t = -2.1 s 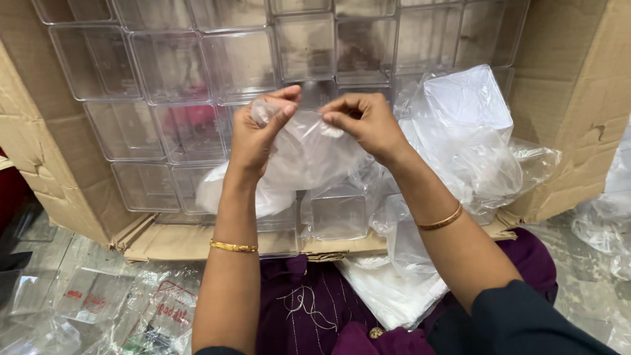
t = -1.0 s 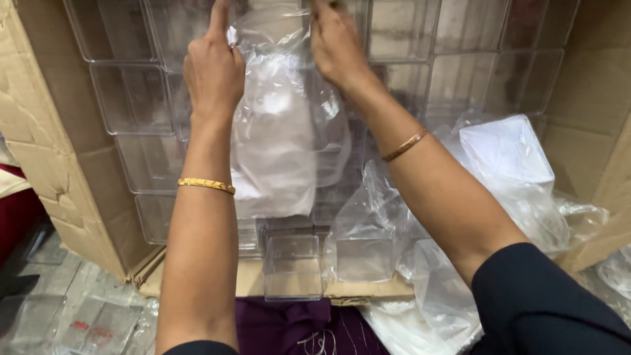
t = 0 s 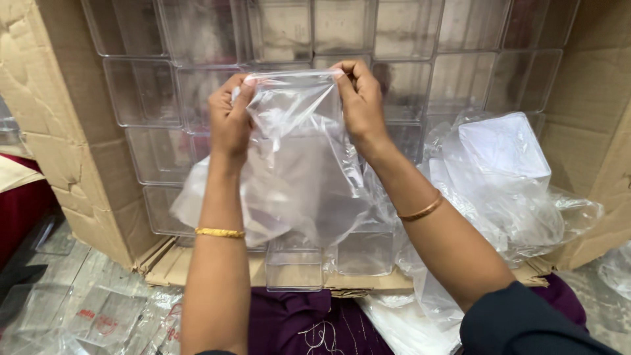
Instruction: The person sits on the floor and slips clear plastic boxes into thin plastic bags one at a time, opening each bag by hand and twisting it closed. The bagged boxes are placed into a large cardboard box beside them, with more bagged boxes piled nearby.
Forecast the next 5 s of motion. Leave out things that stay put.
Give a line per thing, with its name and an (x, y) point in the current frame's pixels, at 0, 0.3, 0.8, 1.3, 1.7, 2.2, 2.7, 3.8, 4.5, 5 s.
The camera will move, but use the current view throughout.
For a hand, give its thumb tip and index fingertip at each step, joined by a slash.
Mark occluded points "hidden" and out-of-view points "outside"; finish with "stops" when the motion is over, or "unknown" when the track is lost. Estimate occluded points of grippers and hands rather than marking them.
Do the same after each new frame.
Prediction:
bunch of thin plastic bags: (232, 192) (213, 199) (257, 202) (285, 190) (279, 191) (266, 186) (252, 196) (248, 212) (312, 204) (300, 206)
clear plastic box: (293, 104) (299, 125) (366, 181) (381, 204) (381, 204) (381, 204) (381, 204) hidden hidden hidden
clear plastic box: hidden hidden (279, 89) (279, 89) (279, 89) (279, 89) (289, 100) (388, 278) (424, 222) (424, 222)
thin clear plastic bag: (301, 148) (297, 159) (371, 161) (407, 184) (407, 184) (407, 184) (407, 184) hidden hidden hidden
thin clear plastic bag: hidden hidden hidden hidden (315, 155) (298, 146) (289, 155) (364, 244) (428, 182) (428, 182)
left hand: (254, 78)/(269, 81) (264, 88)/(264, 94) (289, 107)/(295, 107) (276, 81)/(300, 100) (304, 112)/(301, 116) (254, 90)/(246, 101) (255, 98)/(254, 79) (343, 123)/(325, 142) (311, 101)/(336, 118) (319, 136)/(314, 138)
right hand: (338, 73)/(333, 76) (340, 80)/(315, 97) (371, 123)/(372, 135) (311, 149)/(317, 117) (334, 117)/(327, 114) (368, 84)/(364, 86) (339, 96)/(328, 86) (364, 198)/(336, 199) (347, 184)/(349, 137) (350, 139)/(349, 136)

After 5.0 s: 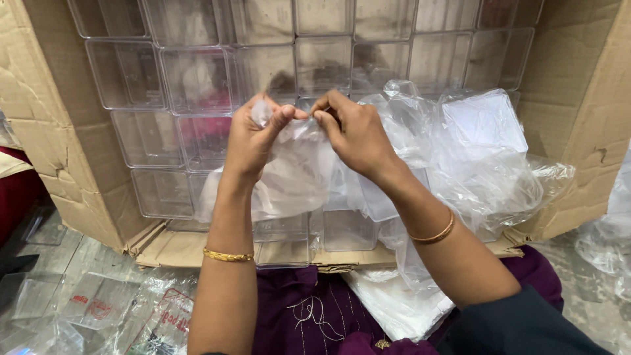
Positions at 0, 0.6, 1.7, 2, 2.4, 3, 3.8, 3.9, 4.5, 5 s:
bunch of thin plastic bags: (274, 177) (244, 156) (209, 159) (199, 184) (153, 160) (207, 236) outside (247, 325) (273, 335) outside
clear plastic box: hidden hidden (205, 55) (222, 106) (262, 193) (316, 179) stops
thin clear plastic bag: (301, 158) (253, 118) (222, 111) (230, 119) (250, 188) (315, 164) stops
thin clear plastic bag: hidden hidden hidden hidden hidden hidden hidden (261, 290) (286, 297) (286, 327)
left hand: (291, 109)/(287, 113) (170, 78)/(184, 88) (159, 46)/(168, 36) (194, 75)/(188, 65) (231, 65)/(228, 76) (195, 157)/(208, 178) (173, 282)/(197, 294) (230, 249)/(236, 234) (254, 253)/(260, 259) (233, 268)/(238, 280)
right hand: (320, 113)/(320, 110) (319, 46)/(310, 56) (257, 22)/(249, 20) (249, 49)/(237, 63) (233, 110)/(227, 134) (280, 136)/(281, 114) (226, 310)/(219, 306) (279, 253)/(277, 246) (308, 230)/(300, 228) (343, 258)/(337, 273)

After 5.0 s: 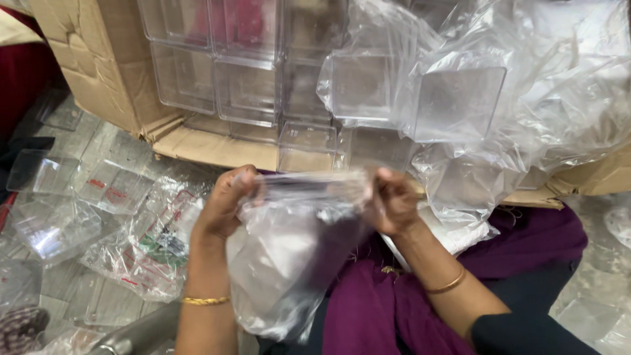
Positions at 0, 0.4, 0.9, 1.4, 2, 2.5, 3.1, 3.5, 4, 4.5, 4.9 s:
bunch of thin plastic bags: (276, 266) (237, 245) (277, 249) (251, 245) (279, 194) (276, 183) (280, 180) (274, 157) (224, 50) (221, 67) (213, 109)
clear plastic box: (308, 150) (304, 156) (281, 164) (312, 208) (381, 161) (376, 167) stops
clear plastic box: hidden hidden hidden hidden hidden outside outside outside outside outside (266, 7)
thin clear plastic bag: (306, 237) (304, 240) (293, 215) (316, 198) (381, 136) (370, 135) stops
thin clear plastic bag: hidden hidden hidden hidden hidden (285, 141) (284, 138) (283, 115) (255, 3) (263, 9) (263, 45)
left hand: (256, 173)/(259, 187) (273, 176)/(271, 161) (237, 149)/(249, 153) (257, 139)/(259, 165) (247, 106)/(269, 107) (254, 99)/(259, 87) (252, 83)/(251, 83) (236, 51)/(257, 66) outside outside outside
right hand: (375, 179)/(365, 193) (342, 177)/(326, 146) (310, 126)/(312, 135) (322, 135)/(295, 157) (413, 99)/(406, 94) (290, 99)/(291, 94) (286, 70)/(282, 75) (298, 44)/(292, 51) outside outside outside

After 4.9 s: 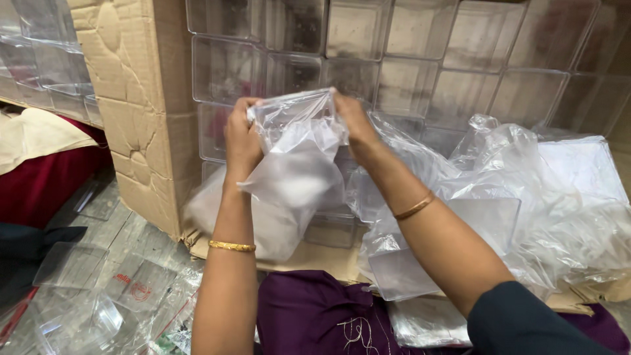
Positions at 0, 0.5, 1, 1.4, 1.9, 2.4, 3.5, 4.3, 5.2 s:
bunch of thin plastic bags: (246, 212) (277, 211) (298, 205) (291, 203) (297, 211) (298, 216) (258, 208) (228, 207) (331, 221)
clear plastic box: (299, 128) (403, 183) (445, 137) (456, 131) stops
clear plastic box: hidden hidden hidden hidden hidden hidden (288, 142) (336, 216) (567, 143)
thin clear plastic bag: (296, 158) (387, 172) (450, 116) (459, 116) stops
thin clear plastic bag: hidden hidden hidden (318, 178) (322, 186) (318, 191) (287, 187) (328, 216) (571, 142)
left hand: (262, 111)/(262, 106) (309, 118)/(311, 127) (282, 109)/(303, 127) (305, 128)/(305, 121) (294, 122)/(296, 122) (290, 119)/(300, 115) (252, 132)/(262, 113) (316, 115)/(310, 121) (341, 127)/(356, 144)
right hand: (331, 91)/(311, 105) (378, 113)/(371, 121) (377, 107)/(382, 86) (330, 134)/(330, 132) (337, 117)/(334, 120) (330, 126)/(328, 127) (331, 132)/(315, 110) (376, 131)/(326, 141) (525, 143)/(569, 138)

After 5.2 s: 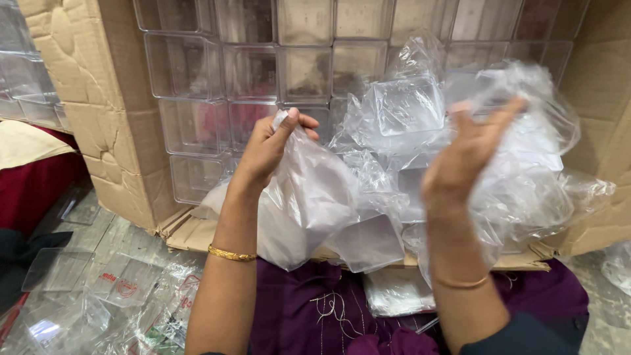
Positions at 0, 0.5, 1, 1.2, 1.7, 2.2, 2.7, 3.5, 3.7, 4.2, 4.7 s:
bunch of thin plastic bags: (296, 202) (277, 200) (278, 192) (249, 172) (173, 109) (191, 124) (195, 182) (211, 236) (226, 242) (236, 237) (242, 267)
clear plastic box: (513, 108) (497, 108) stops
clear plastic box: hidden hidden hidden hidden outside outside (206, 85) (324, 112) (347, 107) (275, 136) (275, 136)
thin clear plastic bag: (515, 106) (500, 104) stops
thin clear plastic bag: hidden (307, 170) (292, 158) (261, 143) (226, 67) (209, 67) (226, 123) (332, 95) (350, 90) (268, 129) (268, 129)
thin clear plastic bag: hidden hidden hidden hidden hidden hidden hidden hidden hidden (256, 209) (265, 244)
left hand: (295, 111)/(314, 127) (297, 127)/(301, 121) (266, 102)/(280, 114) (197, 82)/(218, 98) outside outside (171, 69)/(175, 72) (216, 144)/(233, 158) (215, 149)/(233, 155) (207, 145)/(233, 155) (248, 183)/(254, 177)
right hand: (467, 111)/(512, 104) (325, 132)/(324, 125) (296, 98)/(289, 101) (298, 71)/(311, 90) outside outside (238, 43)/(226, 62) (347, 60)/(346, 73) (364, 59)/(370, 61) (254, 184)/(255, 164) (270, 168)/(264, 169)

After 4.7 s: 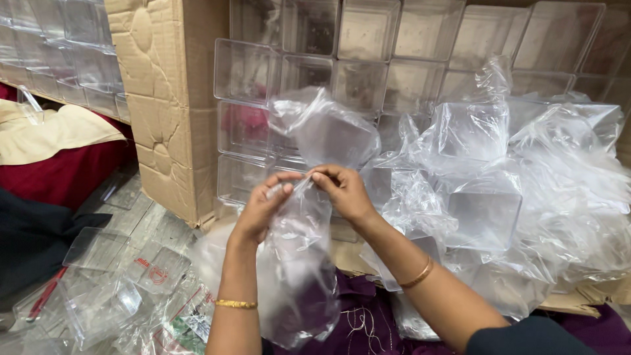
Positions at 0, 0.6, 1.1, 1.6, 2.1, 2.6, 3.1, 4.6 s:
bunch of thin plastic bags: (276, 271) (269, 245) (240, 250) (268, 308) (253, 331) (260, 268) (276, 246) (209, 182)
clear plastic box: hidden hidden (288, 187) (279, 249) (283, 266) (315, 228) (338, 229) (338, 229)
thin clear plastic bag: (301, 251) (289, 226) (294, 221) (286, 280) (291, 278) (311, 219) (340, 214) (340, 214)
thin clear plastic bag: hidden hidden hidden hidden hidden hidden (290, 220) (276, 131)
left hand: (290, 188)/(295, 183) (240, 183)/(240, 180) (259, 180)/(270, 160) (240, 237)/(252, 237) (245, 231)/(259, 237) (236, 186)/(250, 185) (236, 163)/(258, 164) (218, 72)/(213, 64)
right hand: (314, 176)/(307, 177) (313, 191)/(305, 186) (324, 191)/(307, 169) (306, 219)/(301, 221) (309, 211)/(289, 217) (326, 169)/(318, 191) (284, 192)/(284, 176) (300, 61)/(290, 55)

